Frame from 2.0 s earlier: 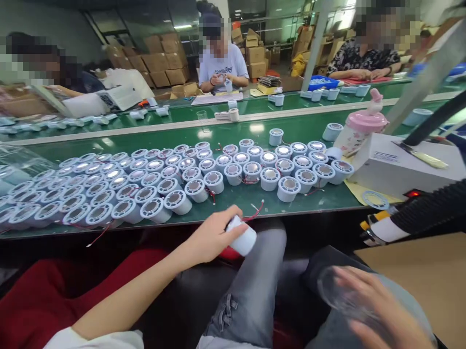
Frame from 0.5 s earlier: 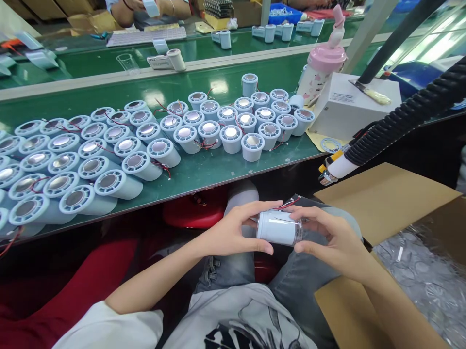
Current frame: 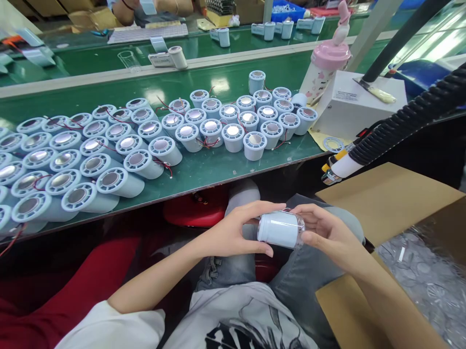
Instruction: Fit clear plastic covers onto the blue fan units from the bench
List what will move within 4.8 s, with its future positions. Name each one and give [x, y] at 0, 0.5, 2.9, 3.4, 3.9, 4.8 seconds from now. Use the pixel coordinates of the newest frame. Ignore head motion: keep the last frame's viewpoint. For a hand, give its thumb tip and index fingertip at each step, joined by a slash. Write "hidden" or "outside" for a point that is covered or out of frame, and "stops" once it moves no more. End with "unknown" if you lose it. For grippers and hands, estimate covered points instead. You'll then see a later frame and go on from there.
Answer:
light blue fan unit: [279, 230] [280, 233] hidden [223, 77] stops
clear plastic cover: [286, 231] [287, 234] hidden [224, 81] stops
light blue fan unit: [165, 150] [165, 150] [165, 150] [160, 155] [192, 164] [271, 225]
clear plastic cover: hidden hidden hidden hidden [318, 223] [284, 229]
right hand: [296, 233]/[290, 215] [297, 216]/[288, 222] unknown

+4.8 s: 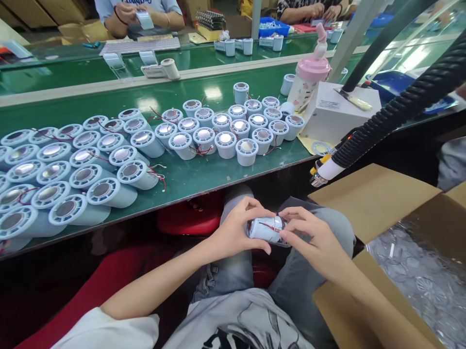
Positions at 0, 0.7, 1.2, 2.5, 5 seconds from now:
light blue fan unit: [266, 229] [271, 229] [273, 235] [274, 233] [235, 91]
clear plastic cover: [278, 233] [275, 230] [278, 235] [279, 235] [235, 94]
light blue fan unit: [137, 174] [137, 174] [137, 174] [137, 174] [204, 211]
left hand: [275, 255]/[276, 217] [270, 251]/[273, 208] [270, 265]/[278, 213] [270, 258]/[275, 215] [197, 186]/[209, 203]
right hand: [282, 230]/[282, 244] [283, 246]/[280, 226] [287, 241]/[282, 222] [288, 226]/[281, 226] unknown

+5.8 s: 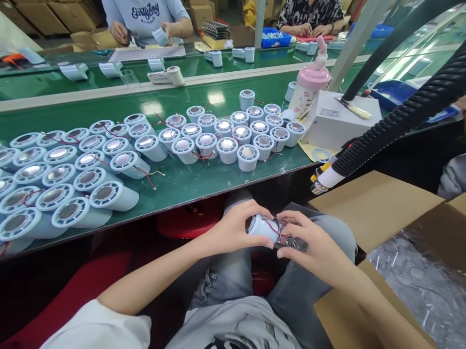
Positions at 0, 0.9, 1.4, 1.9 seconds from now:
light blue fan unit: [264, 230] [272, 233] [272, 241] [274, 244]
clear plastic cover: [288, 236] [278, 235] [280, 242] [282, 246]
left hand: [276, 248]/[275, 222] [271, 258]/[278, 213] [266, 273]/[282, 220] [267, 275]/[284, 225]
right hand: [280, 244]/[280, 245] [286, 251]/[282, 229] [289, 249]/[283, 227] [292, 232]/[284, 230]

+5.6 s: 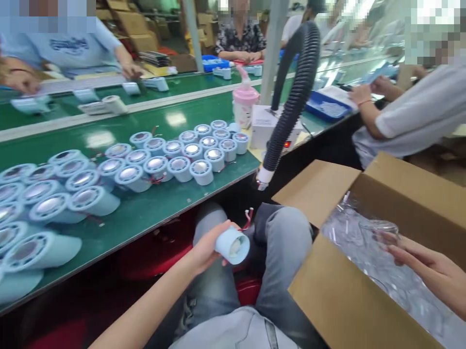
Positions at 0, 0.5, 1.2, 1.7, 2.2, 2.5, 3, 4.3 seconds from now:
light blue fan unit: [232, 245] [212, 259] [216, 259] [234, 250] stops
clear plastic cover: [384, 238] [259, 230] [239, 241] [242, 249] [239, 250] [240, 251] [242, 254] [236, 251]
left hand: [233, 222]/[239, 233] [212, 233]/[221, 246] [223, 252]/[225, 249] [237, 274]/[238, 231] [230, 281]/[231, 226] [229, 288]/[231, 230] [229, 292]/[232, 233] [223, 287]/[227, 229]
right hand: [385, 245]/[375, 244] [263, 243]/[273, 255] [239, 255]/[231, 250] [243, 243]/[247, 250] [246, 268]/[238, 239] [244, 262]/[239, 237] [243, 240]/[242, 239] [243, 265]/[232, 234]

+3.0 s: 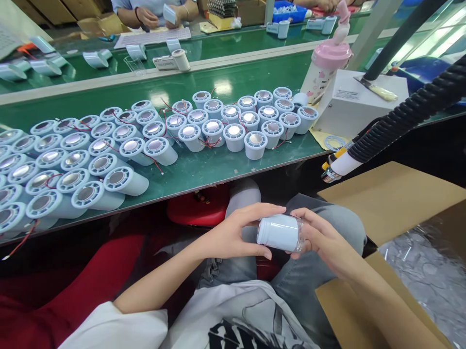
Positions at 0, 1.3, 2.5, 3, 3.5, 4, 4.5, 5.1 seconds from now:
light blue fan unit: [279, 233] [280, 229] hidden [217, 77] stops
clear plastic cover: [286, 235] [282, 230] hidden [217, 80] stops
light blue fan unit: hidden hidden hidden [141, 154] [210, 211] [259, 226] [270, 226] [271, 227]
left hand: [271, 265]/[288, 212] [270, 260]/[280, 206] unknown
right hand: [295, 223]/[288, 220] [292, 247]/[282, 212] unknown

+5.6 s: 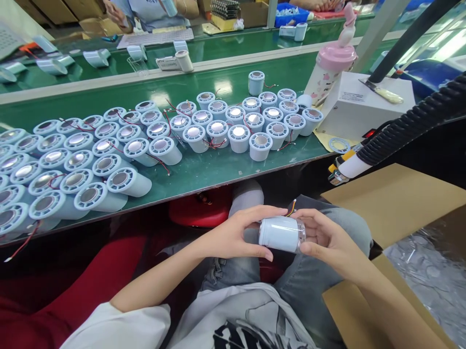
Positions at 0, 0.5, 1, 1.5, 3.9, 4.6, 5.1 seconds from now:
light blue fan unit: [280, 234] [281, 236] [283, 238] [279, 229] [244, 78] stops
clear plastic cover: [286, 235] [289, 238] [290, 239] [284, 230] [249, 75] stops
light blue fan unit: [196, 138] [196, 138] [196, 138] [196, 138] [190, 148] [261, 230] [265, 222]
clear plastic cover: hidden hidden hidden hidden hidden [310, 230] [300, 232]
left hand: [274, 264]/[288, 212] [273, 266]/[291, 216] [274, 268]/[293, 221] [277, 250]/[283, 206] [90, 167]/[93, 143] [282, 208]/[283, 224] [278, 215]/[281, 221]
right hand: [296, 243]/[291, 221] [298, 225]/[290, 226] [297, 215]/[289, 252] [293, 248]/[288, 229] [137, 147]/[127, 139] [302, 240]/[292, 215] [296, 239]/[285, 221]

